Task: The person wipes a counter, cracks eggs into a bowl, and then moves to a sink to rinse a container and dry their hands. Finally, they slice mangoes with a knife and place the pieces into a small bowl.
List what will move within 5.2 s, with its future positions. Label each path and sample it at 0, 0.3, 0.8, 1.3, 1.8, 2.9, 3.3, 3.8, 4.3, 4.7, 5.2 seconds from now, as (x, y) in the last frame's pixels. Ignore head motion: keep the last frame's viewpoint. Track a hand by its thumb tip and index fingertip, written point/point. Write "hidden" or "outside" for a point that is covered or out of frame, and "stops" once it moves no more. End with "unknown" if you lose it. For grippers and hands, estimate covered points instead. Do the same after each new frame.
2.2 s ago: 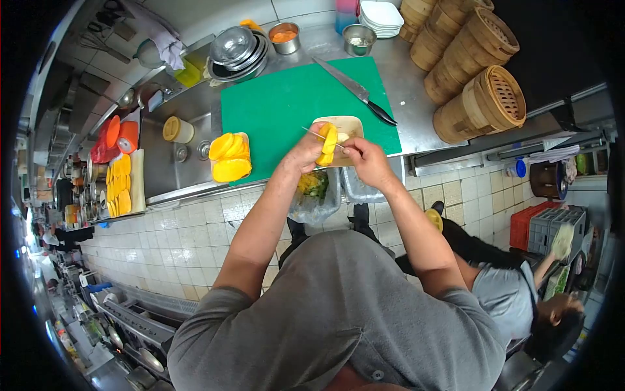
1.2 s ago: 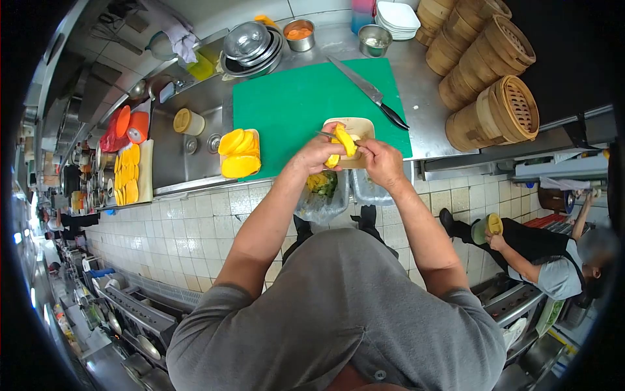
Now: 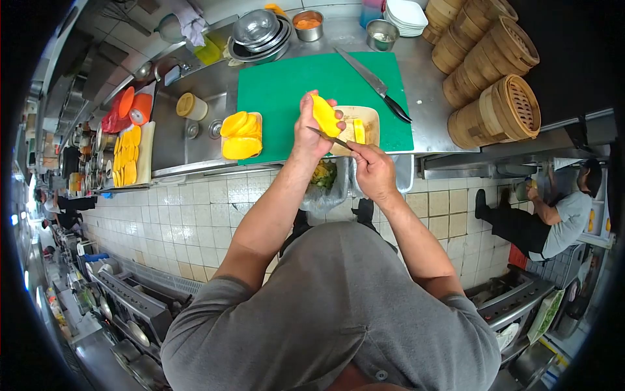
small paring knife: (334, 140) (336, 137) (354, 129) (363, 128) (372, 129) (351, 135) (360, 128) (360, 137) (362, 130) (375, 128) (352, 147)
peeled mango piece: (325, 115) (333, 122) (342, 127) (349, 125) (350, 131) (343, 131) (344, 137) (343, 135) (346, 138) (341, 131) (345, 128)
left hand: (305, 97)/(318, 94) (319, 98)/(333, 100) (333, 102)/(349, 106) (335, 106)/(353, 108) (350, 112)/(355, 117) (337, 109)/(351, 113) (337, 112)/(355, 117) (336, 112)/(353, 115) (344, 120)/(356, 119) (337, 107)/(343, 108) (345, 110)/(349, 108)
right hand: (356, 153)/(351, 145) (364, 150)/(353, 140) (370, 139)/(369, 135) (367, 135)/(370, 129) (382, 139)/(383, 138) (367, 147)/(363, 141) (373, 139)/(371, 136) (372, 148)/(369, 144) (373, 142)/(373, 139) (388, 141)/(386, 139) (375, 158)/(369, 151)

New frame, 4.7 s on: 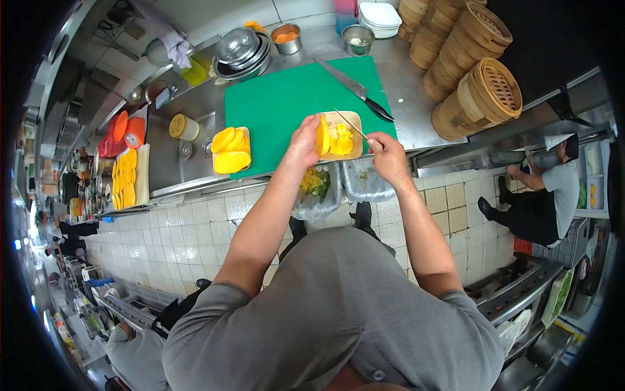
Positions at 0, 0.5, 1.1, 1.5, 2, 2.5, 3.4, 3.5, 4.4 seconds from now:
small paring knife: (355, 129) (333, 150) (329, 145) (330, 142) (335, 135) (349, 139) (319, 149) (322, 146) (334, 132)
peeled mango piece: (323, 137) (326, 132) (319, 131) (325, 133) (331, 141) (339, 137) (317, 134) (316, 131) (325, 133)
left hand: (317, 113)/(324, 114) (324, 115)/(328, 113) (306, 115)/(311, 117) (307, 109)/(320, 119) (296, 109)/(337, 115) (326, 111)/(341, 118) (309, 118)/(315, 115) (307, 115)/(314, 113) (295, 112)/(325, 113)
right hand: (369, 141)/(367, 139) (357, 158)/(350, 152) (352, 155)/(345, 147) (346, 153)/(342, 148) (347, 146)/(346, 143) (358, 147)/(357, 144) (342, 155)/(338, 151) (344, 154)/(339, 150) (352, 143)/(348, 139)

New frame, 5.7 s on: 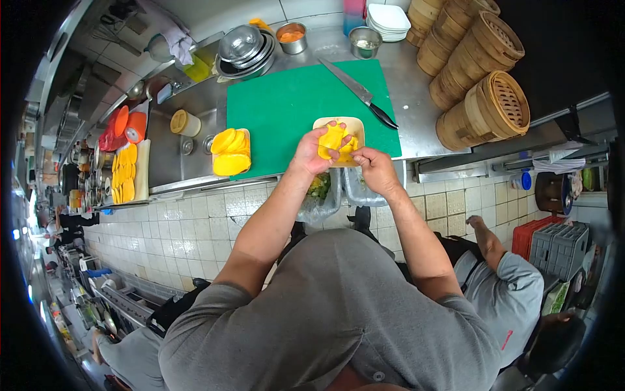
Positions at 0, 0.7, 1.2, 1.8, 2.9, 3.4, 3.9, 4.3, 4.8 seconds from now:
small paring knife: (348, 152) (346, 147) (357, 138) (375, 137) (385, 165) (350, 158) (363, 166) (348, 158) (343, 150)
peeled mango piece: (231, 164) (231, 164) (231, 164) (231, 164) (233, 164) (271, 129) (331, 132) (330, 140) (332, 148)
left hand: (325, 127)/(333, 123) (304, 113)/(335, 121) (327, 140)/(332, 128) (323, 139)/(329, 124) (227, 168)/(224, 155) (259, 119)/(274, 110) (323, 107)/(331, 107) (335, 119)/(332, 117) (335, 122)/(341, 121)
right hand: (357, 157)/(354, 154) (360, 154)/(357, 152) (372, 149)/(369, 146) (396, 144)/(396, 144) (390, 167)/(391, 166) (368, 169)/(364, 164) (374, 170)/(370, 161) (372, 170)/(365, 161) (366, 159)/(359, 154)

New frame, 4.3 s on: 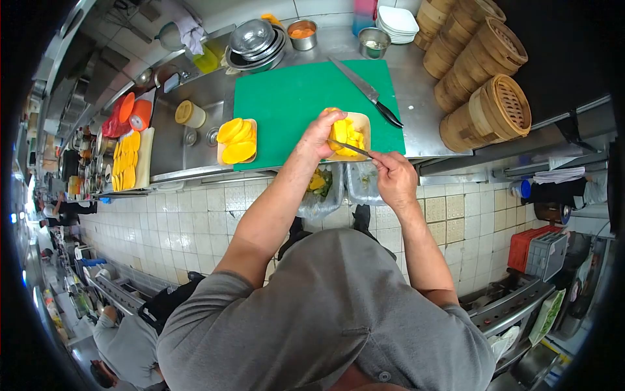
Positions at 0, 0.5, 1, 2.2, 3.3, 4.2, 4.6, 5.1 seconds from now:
small paring knife: (355, 150) (351, 142) (349, 141) (363, 134) (336, 153) (342, 149) (352, 136) (364, 142)
peeled mango piece: (338, 132) (339, 141) (337, 136) (332, 145) (325, 130) (327, 140) (334, 145) (329, 137)
left hand: (344, 112)/(341, 110) (343, 115)/(349, 115) (340, 140)/(341, 116) (344, 146)/(339, 122) (312, 104)/(320, 107) (314, 117)/(333, 119) (324, 118)/(344, 123) (330, 118)/(334, 114)
right hand: (378, 163)/(372, 154) (373, 152)/(366, 147) (365, 145)/(361, 141) (379, 140)/(376, 136) (357, 169)/(352, 160) (358, 156)/(351, 149) (363, 144)/(360, 138) (372, 150)/(368, 141)

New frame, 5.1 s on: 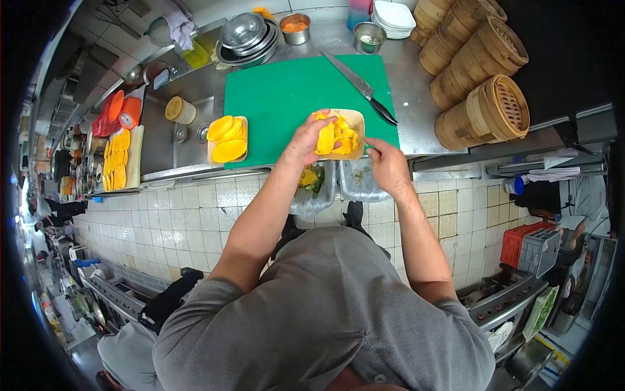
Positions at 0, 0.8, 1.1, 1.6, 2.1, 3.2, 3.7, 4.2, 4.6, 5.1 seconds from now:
small paring knife: (361, 141) (342, 141) (348, 135) (357, 133) (349, 144) (341, 142) (349, 137) (377, 137) (337, 153) (330, 152)
left hand: (327, 116)/(330, 111) (318, 113)/(331, 115) (315, 114)/(331, 117) (337, 121)/(343, 123) (316, 107)/(331, 108) (312, 112)/(331, 114) (327, 123)/(335, 121) (327, 111)/(333, 112) (322, 113)/(330, 114) (322, 119)/(327, 113)
right hand: (370, 150)/(366, 140) (356, 152)/(351, 145) (356, 144)/(353, 138) (366, 144)/(367, 142) (363, 152)/(361, 147) (355, 150)/(353, 146) (362, 145)/(361, 142) (389, 140)/(389, 137) (353, 157)/(349, 152) (352, 157)/(347, 151)

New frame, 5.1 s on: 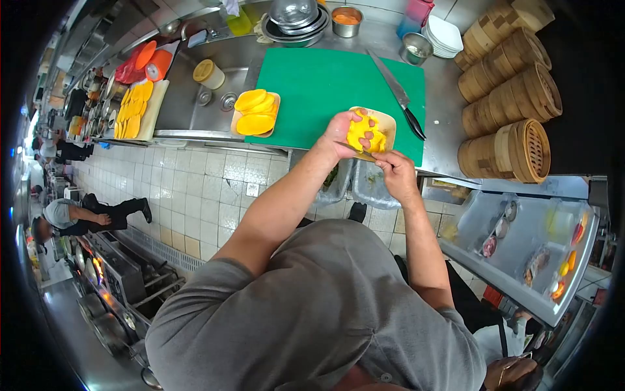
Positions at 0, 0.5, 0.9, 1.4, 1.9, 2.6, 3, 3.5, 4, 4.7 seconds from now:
small paring knife: (359, 152) (362, 147) (363, 143) (365, 141) (371, 142) (386, 145) (373, 150) (373, 138) (382, 137) (381, 135)
peeled mango piece: (357, 133) (353, 126) (359, 131) (358, 135) (360, 135) (361, 137) (366, 133) (364, 141) (362, 136) (371, 144)
left hand: (359, 118)/(365, 113) (348, 112)/(352, 109) (353, 103)/(363, 113) (337, 101)/(365, 115) (342, 97)/(373, 113) (359, 116)/(370, 118) (366, 110)/(373, 112) (365, 119)/(375, 121) (359, 117)/(373, 118) (359, 114)/(381, 121)
right hand: (379, 162)/(376, 156) (377, 159)/(374, 155) (377, 155)/(374, 150) (375, 151)/(375, 147) (380, 154)/(381, 151) (397, 155)/(398, 155) (380, 162)/(381, 160) (384, 152)/(384, 151) (392, 147)/(392, 151) (395, 147)/(395, 146)

